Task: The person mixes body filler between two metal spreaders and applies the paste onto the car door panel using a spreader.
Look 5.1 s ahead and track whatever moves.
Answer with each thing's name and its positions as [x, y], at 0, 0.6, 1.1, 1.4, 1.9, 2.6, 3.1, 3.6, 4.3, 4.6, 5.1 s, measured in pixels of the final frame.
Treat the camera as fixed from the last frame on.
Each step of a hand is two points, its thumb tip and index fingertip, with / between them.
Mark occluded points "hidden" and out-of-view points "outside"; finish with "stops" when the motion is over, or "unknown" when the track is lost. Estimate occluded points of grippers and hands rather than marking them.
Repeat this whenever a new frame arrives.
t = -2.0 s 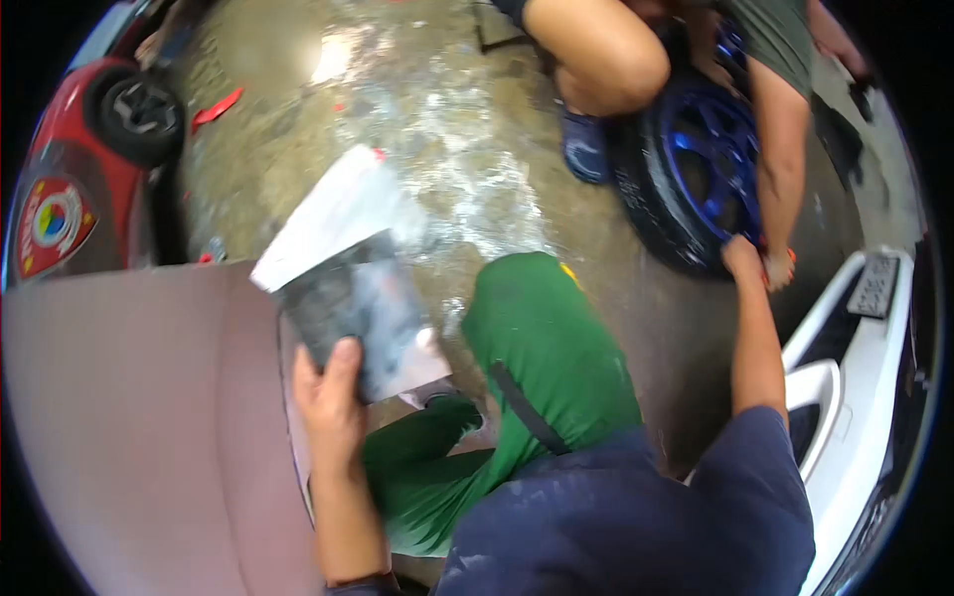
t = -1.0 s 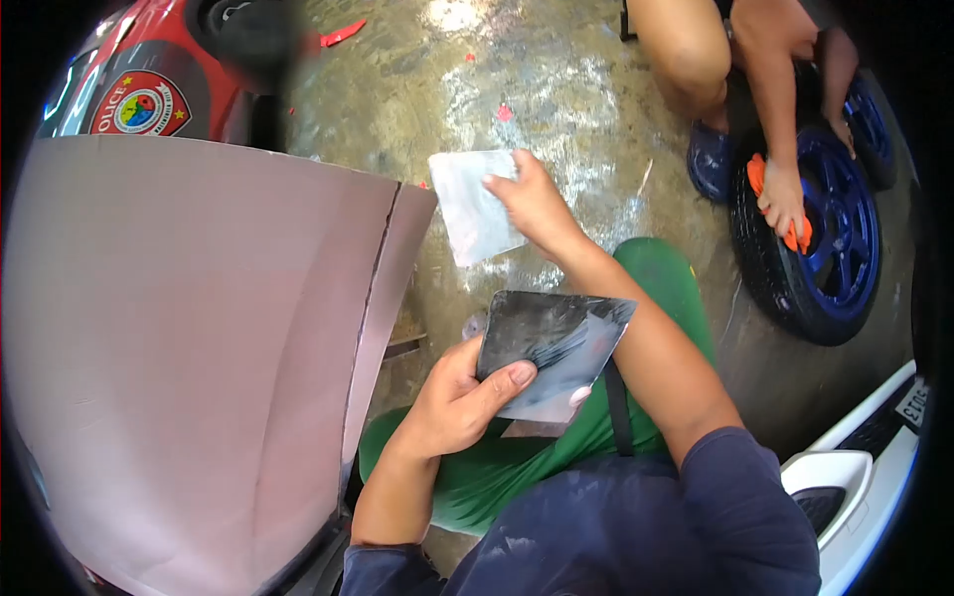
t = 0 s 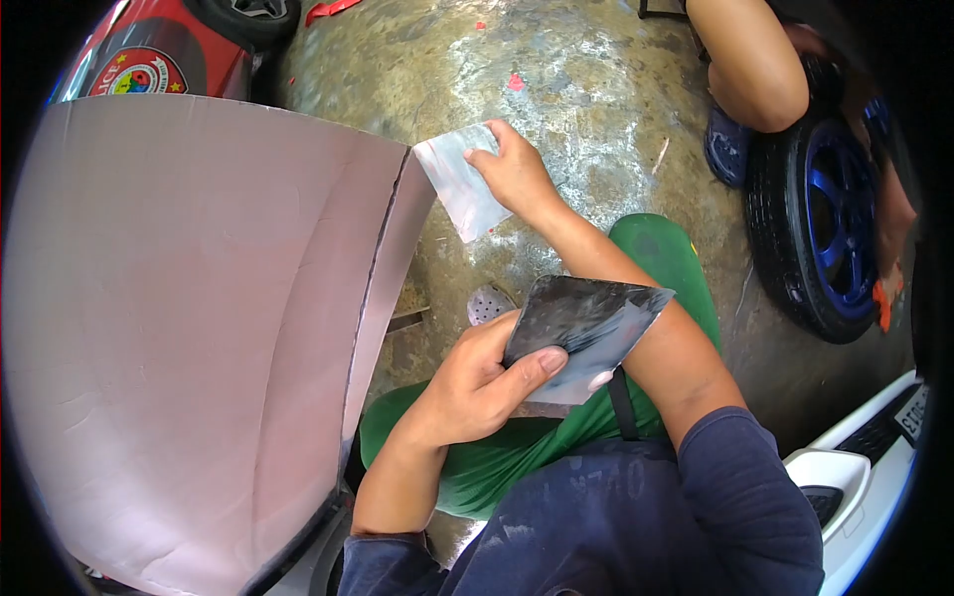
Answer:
dark metal spreader: [583, 337] [584, 341] [583, 340] [585, 338] [484, 240] [345, 299] [360, 335] [530, 148] hidden hidden hidden
light silver metal spreader: [467, 180] [465, 183] [456, 203] [460, 246] [602, 206] [520, 123] [473, 156] [532, 263] hidden hidden hidden
left hand: [558, 360]/[562, 328] [560, 364]/[562, 338] [566, 364]/[563, 339] [563, 353]/[567, 333] [454, 237]/[469, 215] [304, 330]/[288, 264] [311, 365]/[315, 297] [523, 150]/[522, 148] unknown
right hand: [470, 151]/[485, 127] [468, 156]/[482, 132] [456, 177]/[472, 153] [456, 218]/[458, 190] [621, 231]/[602, 183] [542, 147]/[513, 126] [487, 180]/[466, 159] [532, 276]/[535, 263] unknown

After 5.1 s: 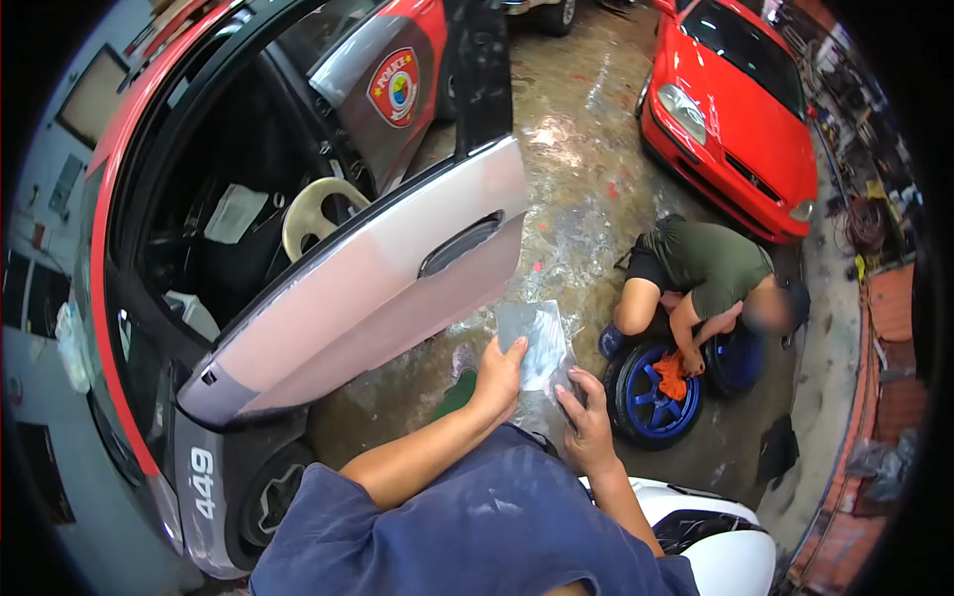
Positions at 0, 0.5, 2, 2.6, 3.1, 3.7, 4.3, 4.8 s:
dark metal spreader: [531, 343] [540, 349] [604, 128] [559, 86] [495, 66] [483, 22] outside outside
light silver metal spreader: [566, 383] [617, 382] [666, 190] [632, 94] [571, 55] [526, 10] outside outside
left hand: [524, 337]/[530, 328] [529, 341]/[531, 331] [600, 129]/[600, 133] [559, 87]/[559, 90] [494, 64]/[492, 72] [480, 20]/[474, 23] outside outside
right hand: [571, 412]/[557, 388] [619, 405]/[632, 370] [672, 201]/[677, 183] [641, 102]/[636, 89] [580, 57]/[573, 49] [531, 9]/[525, 8] outside outside/[496, 0]

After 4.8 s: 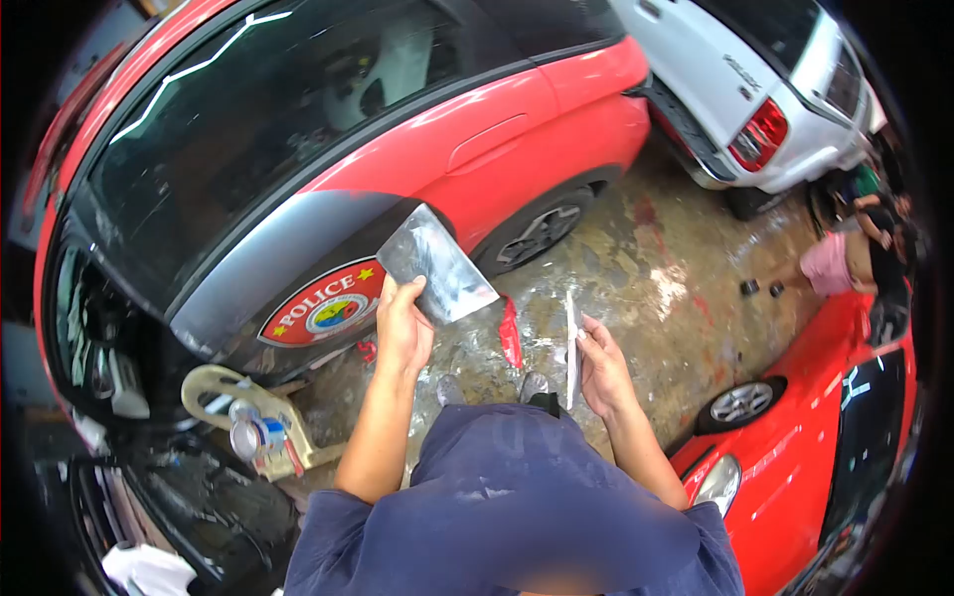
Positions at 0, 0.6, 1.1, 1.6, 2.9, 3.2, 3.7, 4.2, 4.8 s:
dark metal spreader: [435, 267] [339, 417] [294, 444] [306, 480] [313, 475] [326, 451] [318, 449] [326, 432] [330, 425]
light silver metal spreader: [571, 349] [448, 407] [351, 445] [299, 409] [319, 389] [292, 389] [296, 379] [301, 369] [304, 356]
left hand: [416, 278]/[416, 249] [330, 397]/[337, 384] [268, 447]/[277, 434] [302, 487]/[302, 486] [315, 491]/[313, 493] [329, 454]/[329, 448] [324, 449]/[322, 447] [328, 434]/[330, 434] [332, 429]/[335, 429]
right hand: [576, 334]/[573, 315] [440, 396]/[432, 363] [332, 440]/[333, 419] [291, 404]/[282, 385] [325, 375]/[309, 394] [303, 377]/[292, 383] [305, 369]/[295, 373] [308, 359]/[299, 363] [313, 348]/[303, 351]

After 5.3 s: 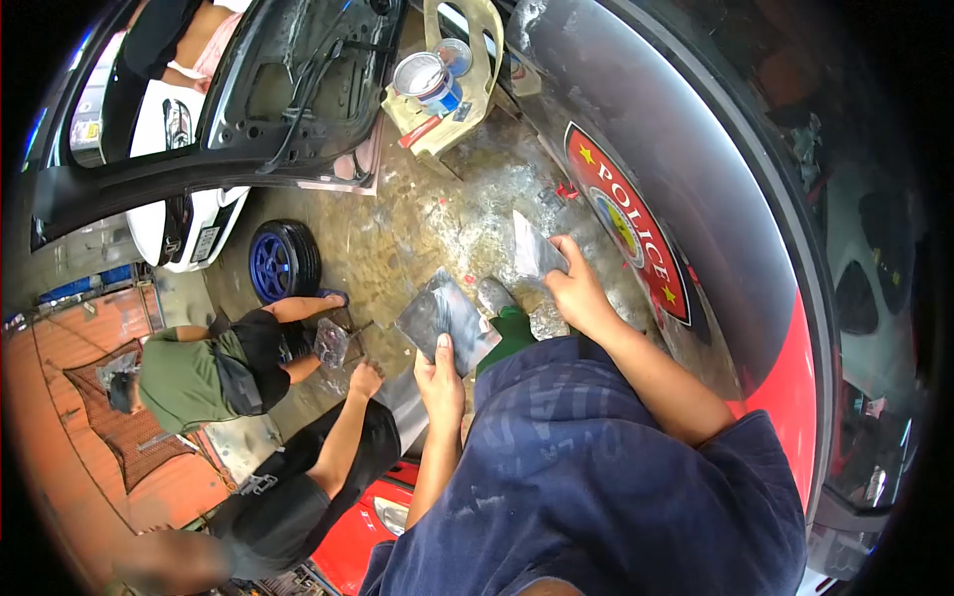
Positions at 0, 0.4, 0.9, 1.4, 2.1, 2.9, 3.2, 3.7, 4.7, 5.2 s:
dark metal spreader: [447, 322] [434, 323] [412, 329] [377, 327] [225, 287] [426, 270] [451, 249] [436, 244] [385, 189] [387, 200]
light silver metal spreader: [537, 250] [542, 253] [533, 256] [448, 293] [304, 287] [395, 193] [401, 179] [394, 177] [397, 200] [426, 186]
left hand: [443, 337]/[446, 327] [431, 338]/[433, 325] [403, 345]/[408, 328] [370, 341]/[371, 326] [222, 301]/[224, 290] [431, 260]/[433, 257] [446, 256]/[448, 250] [436, 243]/[437, 239] [378, 190]/[383, 186] [379, 203]/[383, 196]
right hand: [549, 275]/[544, 248] [554, 279]/[550, 249] [551, 280]/[541, 251] [483, 305]/[432, 300] [310, 290]/[304, 267] [398, 190]/[397, 186] [406, 182]/[404, 179] [397, 182]/[396, 176] [409, 209]/[388, 199] [428, 194]/[431, 179]

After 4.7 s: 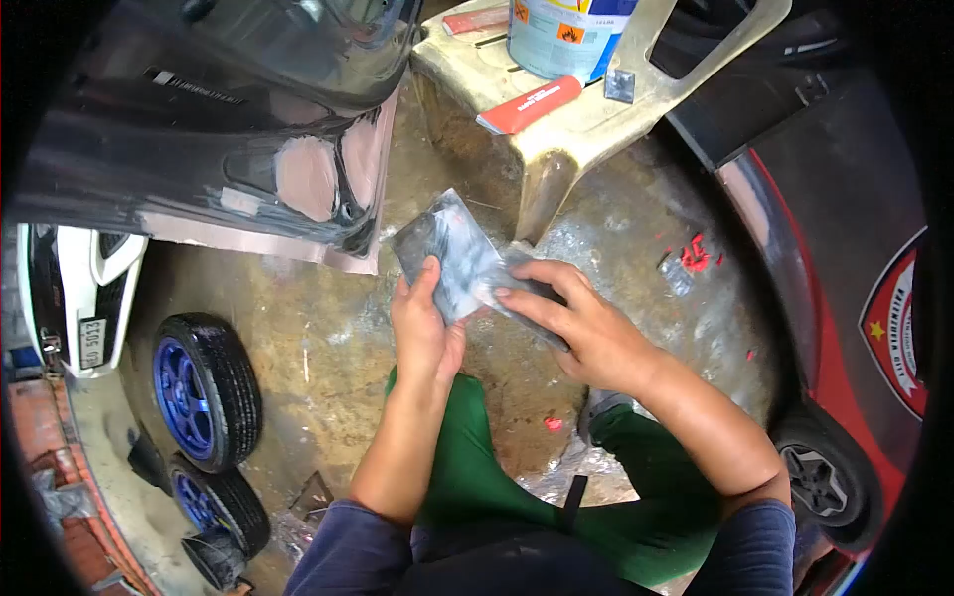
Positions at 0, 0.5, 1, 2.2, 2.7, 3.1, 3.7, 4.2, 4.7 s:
dark metal spreader: [450, 256] [486, 296] [534, 356] hidden [479, 320] [457, 329] [464, 308] [492, 314] [328, 207]
light silver metal spreader: [525, 295] [621, 250] [583, 260] hidden hidden [455, 284] [472, 256] [502, 243] [474, 297]
left hand: [430, 257]/[438, 244] [462, 307]/[461, 278] [518, 367]/[521, 340] [475, 354]/[473, 349] [473, 360]/[465, 353] [449, 331]/[443, 322] [453, 309]/[449, 295] [476, 314]/[474, 298] [314, 223]/[303, 195]
right hand: [561, 327]/[502, 294] [637, 277]/[638, 231] [605, 271]/[602, 235] [394, 220]/[392, 181] [395, 229]/[386, 200] [503, 227]/[496, 209] [524, 262]/[520, 256] [521, 246]/[495, 249] [491, 334]/[458, 316]

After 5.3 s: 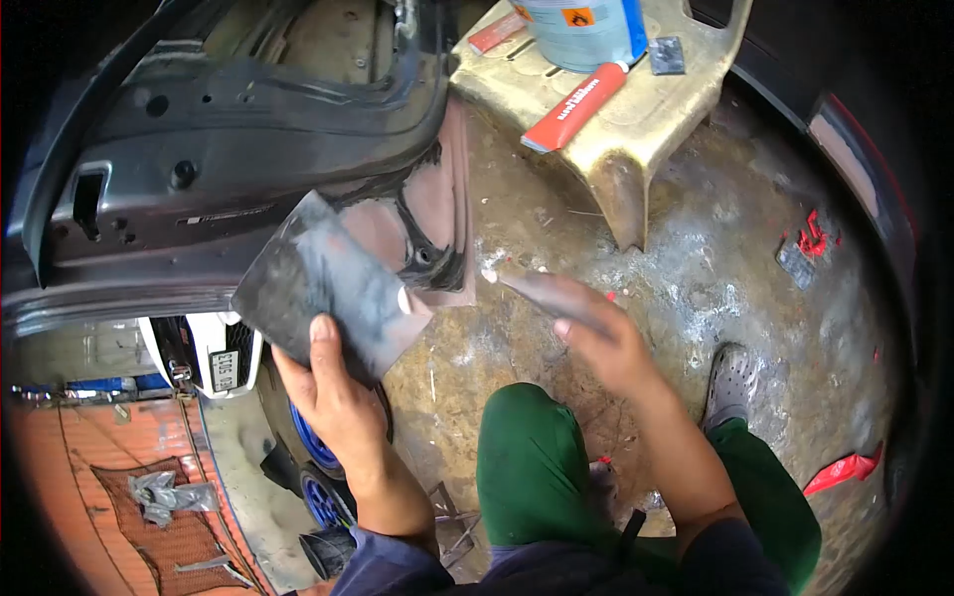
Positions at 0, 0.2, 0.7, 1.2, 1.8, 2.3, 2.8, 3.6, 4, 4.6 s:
dark metal spreader: [332, 289] [399, 340] [540, 380] [543, 374] [547, 371] [574, 344] [561, 364] [512, 338] [451, 247] [377, 372]
light silver metal spreader: [555, 304] [577, 257] [515, 243] [506, 225] [497, 215] [493, 229] [470, 253] [547, 268] [519, 345] [509, 298]
left hand: [315, 321]/[292, 293] [385, 355]/[370, 335] [560, 383]/[558, 374] [560, 369]/[560, 364] [565, 365]/[563, 360] [569, 377]/[564, 365] [560, 383]/[554, 374] [503, 328]/[492, 310] [448, 250]/[447, 243] [358, 385]/[344, 360]
right hand: [558, 341]/[543, 298] [583, 285]/[573, 270] [516, 264]/[511, 241] [509, 242]/[503, 220] [502, 233]/[494, 210] [500, 250]/[493, 221] [478, 291]/[478, 249] [562, 295]/[550, 253] [537, 360]/[512, 342] [508, 320]/[508, 296]

